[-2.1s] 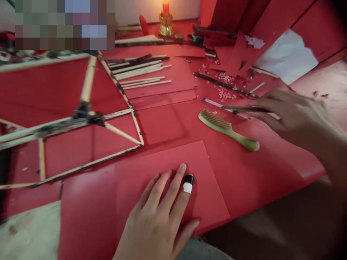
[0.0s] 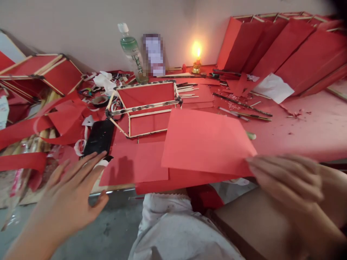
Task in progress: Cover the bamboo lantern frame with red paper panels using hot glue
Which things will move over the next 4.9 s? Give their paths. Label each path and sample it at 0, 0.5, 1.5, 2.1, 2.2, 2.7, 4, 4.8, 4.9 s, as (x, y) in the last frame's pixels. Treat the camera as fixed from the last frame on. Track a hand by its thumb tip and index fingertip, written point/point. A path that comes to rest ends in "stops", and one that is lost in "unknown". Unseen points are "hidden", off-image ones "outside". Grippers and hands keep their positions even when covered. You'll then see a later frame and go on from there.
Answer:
red paper sheet: (206, 142) (201, 155) (200, 148) (201, 147) (198, 149) (200, 148) (201, 147) (210, 149) (209, 147)
left hand: (104, 186)/(112, 167) (182, 181)/(185, 178) (175, 155)/(173, 152) (185, 164)/(181, 160) (216, 189)/(215, 177) (203, 186)/(199, 168) (200, 194)/(196, 176) (215, 196)/(211, 169) (210, 193)/(208, 170)
right hand: (259, 166)/(254, 172) (233, 174)/(224, 172) (229, 156)/(236, 165) (230, 155)/(237, 163) (230, 155)/(237, 163) (230, 159)/(235, 156) (201, 184)/(199, 165) (209, 181)/(207, 164) (212, 180)/(211, 163)

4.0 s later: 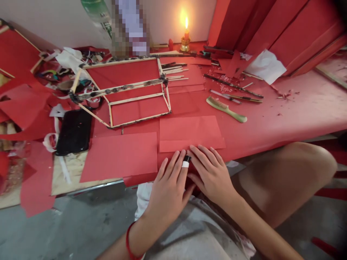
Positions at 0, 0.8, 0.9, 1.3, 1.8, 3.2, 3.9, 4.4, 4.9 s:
red paper sheet: (191, 134) (201, 134) (199, 133) (200, 133) (202, 136) (211, 166) (183, 160) (166, 122) (169, 219)
left hand: (191, 180)/(187, 163) (206, 180)/(202, 155) (201, 178)/(199, 156) (177, 174)/(178, 156) (173, 175)/(178, 157) (180, 183)/(191, 180) (98, 144)/(103, 156) unknown
right hand: (192, 170)/(189, 152) (200, 167)/(198, 150) (203, 165)/(202, 149) (235, 159)/(232, 148) (193, 164)/(187, 153) (203, 180)/(194, 181) (230, 134)/(226, 141) (225, 90)/(206, 78) (172, 173)/(177, 164)

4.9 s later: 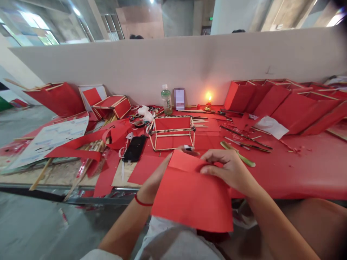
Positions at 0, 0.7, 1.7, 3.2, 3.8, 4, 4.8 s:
red paper sheet: (194, 191) (190, 187) (188, 181) (202, 189) (197, 198) (197, 201) (199, 179)
right hand: (198, 167)/(199, 169) (219, 174)/(220, 178) (227, 174)/(228, 179) (207, 164)/(218, 178) (211, 164)/(222, 180) (214, 164)/(223, 181) (224, 165)/(233, 182)

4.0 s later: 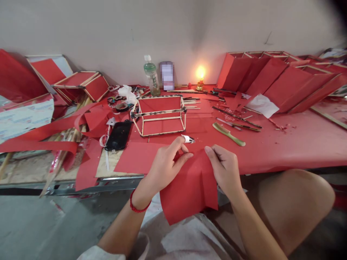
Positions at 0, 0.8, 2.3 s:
red paper sheet: (188, 186) (190, 163) (187, 153)
left hand: (192, 153)/(188, 149) (184, 156)/(178, 150) (175, 147)/(172, 151)
right hand: (206, 147)/(216, 163) (217, 147)/(225, 164) (210, 153)/(214, 165)

